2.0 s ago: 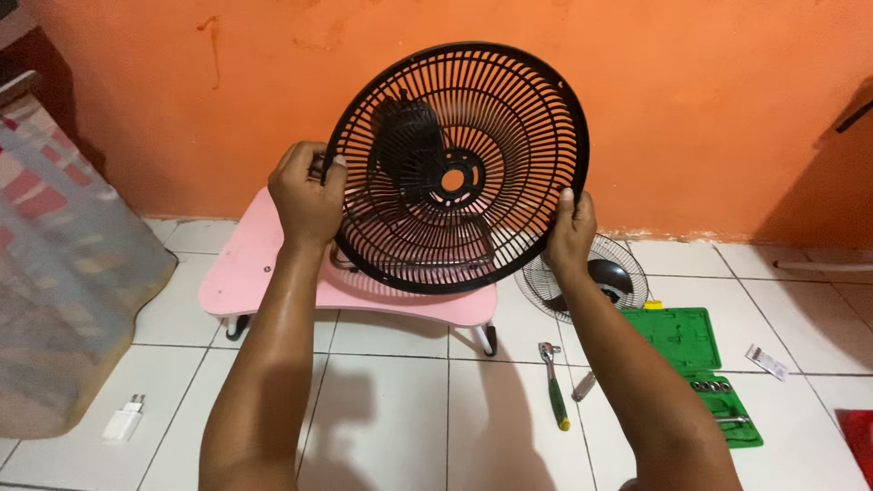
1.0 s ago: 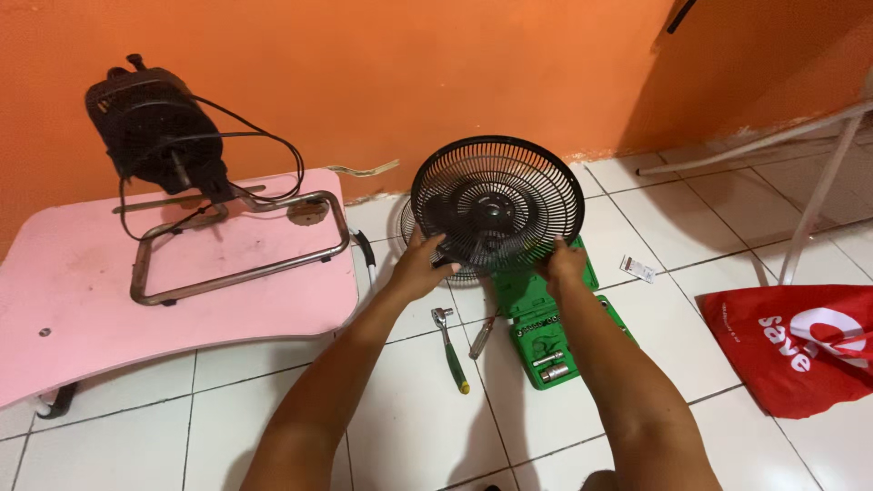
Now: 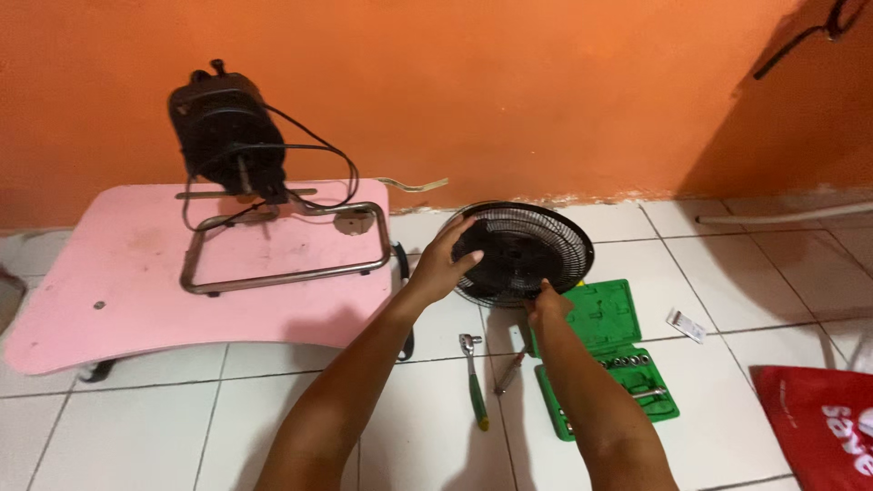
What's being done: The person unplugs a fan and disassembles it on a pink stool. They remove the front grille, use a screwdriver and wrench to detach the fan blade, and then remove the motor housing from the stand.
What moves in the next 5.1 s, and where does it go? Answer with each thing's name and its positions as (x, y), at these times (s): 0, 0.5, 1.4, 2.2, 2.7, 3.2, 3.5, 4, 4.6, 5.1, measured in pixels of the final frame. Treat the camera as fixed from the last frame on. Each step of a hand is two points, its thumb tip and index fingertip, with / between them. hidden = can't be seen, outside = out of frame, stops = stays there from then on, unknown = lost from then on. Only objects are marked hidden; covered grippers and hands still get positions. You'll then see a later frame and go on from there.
black plastic fan grille: (521, 252) (488, 247) stops
black power cord with plug: (316, 147) (316, 147) (319, 171) (326, 220) (361, 226) (352, 203) (368, 171) (364, 171) (278, 81) (261, 93)
left hand: (481, 255)/(474, 216) (377, 168)/(363, 128) (229, 218)/(226, 211) (243, 247)/(252, 230) (227, 177)/(206, 137) (279, 150)/(273, 108) (333, 208)/(297, 142) (316, 257)/(318, 233) (307, 268)/(319, 254) (248, 249)/(257, 243)
right hand: (544, 277)/(545, 281) (458, 210)/(480, 197) (332, 141)/(349, 134) (350, 171)/(354, 158) (350, 128)/(351, 114) (325, 136)/(369, 75) (360, 128)/(369, 130) (356, 118)/(372, 126) outside (201, 63)/(230, 122)

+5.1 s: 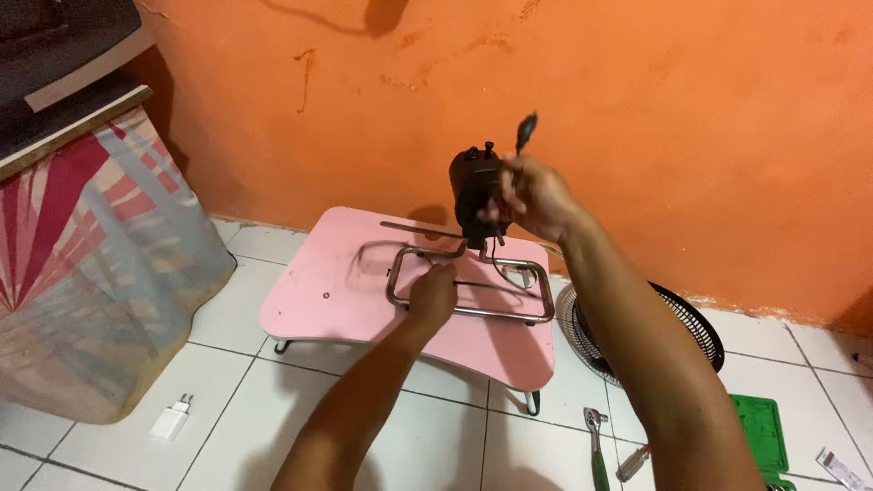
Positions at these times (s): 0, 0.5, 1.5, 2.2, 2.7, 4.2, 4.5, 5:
black power cord with plug: (516, 170) (523, 289) (574, 247) (552, 248) (491, 280) (504, 250) stops
screwdriver with clear and red handle: (633, 462) (633, 462) (633, 462) (633, 462) (633, 462) (633, 462) (633, 462) (639, 440)
left hand: (447, 283)/(453, 279) (501, 287)/(502, 279) (555, 348)/(570, 314) (406, 279)/(408, 272) (388, 281)/(390, 281) (564, 321)/(566, 308) (620, 332)/(622, 307) (646, 344)/(648, 326)
right hand: (512, 150)/(520, 193) (562, 248)/(543, 259) (639, 203)/(626, 219) (577, 203)/(574, 217) (517, 253)/(517, 236) (571, 317)/(563, 304) (633, 364)/(630, 359) (620, 458)/(620, 454)

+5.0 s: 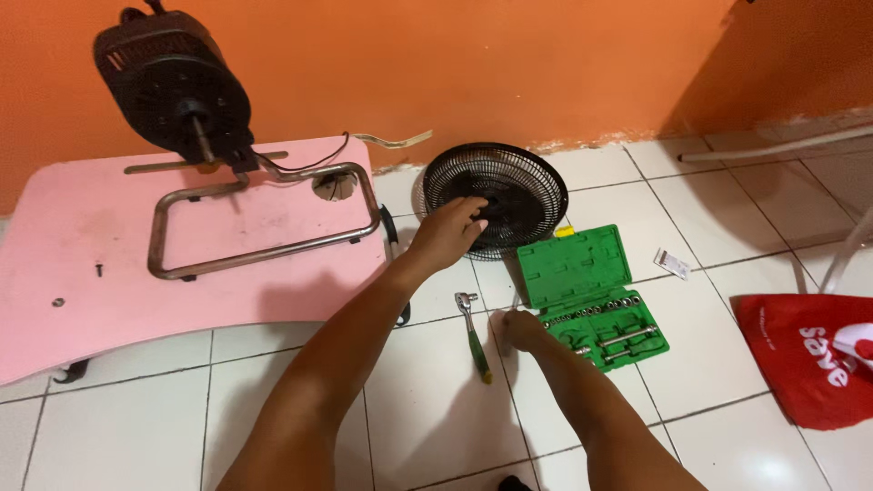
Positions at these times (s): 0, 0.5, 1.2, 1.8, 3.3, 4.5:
black plastic fan grille: (496, 196) (496, 196) (496, 196) (496, 196) (496, 200) (572, 165)
screwdriver with clear and red handle: (511, 311) (441, 244) (138, 126) (320, 158) (563, 243) hidden
left hand: (483, 226)/(483, 205) (448, 183)/(436, 175) (159, 124)/(150, 105) (323, 183)/(321, 162) (468, 231)/(449, 220) (512, 239)/(520, 229)
right hand: (503, 329)/(503, 325) (450, 241)/(460, 225) (244, 125)/(248, 135) (370, 141)/(369, 143) (543, 239)/(542, 245) (598, 227)/(593, 229)

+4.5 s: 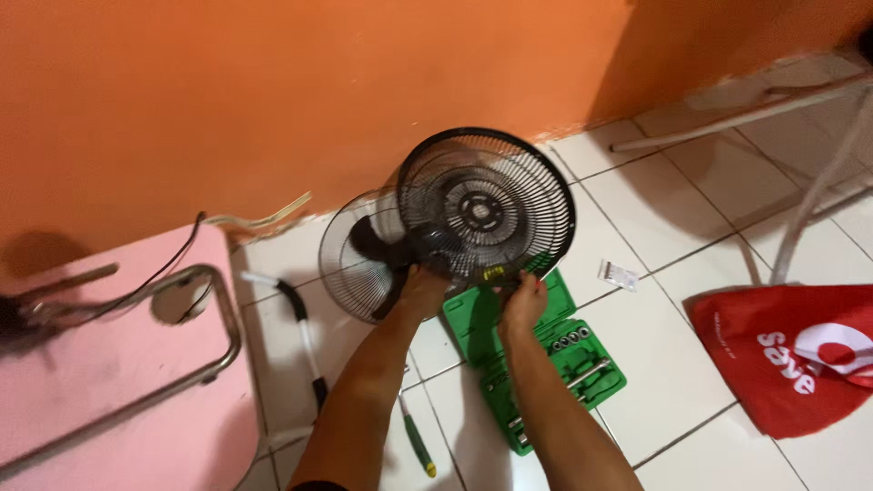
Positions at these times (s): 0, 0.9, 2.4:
black plastic fan grille: (486, 206) (425, 238) (248, 387)
black plastic ring nut: hidden (356, 294) outside
left hand: (437, 289)/(446, 275) (361, 291)/(347, 281) outside
right hand: (525, 272)/(521, 274) (481, 283)/(474, 286) outside

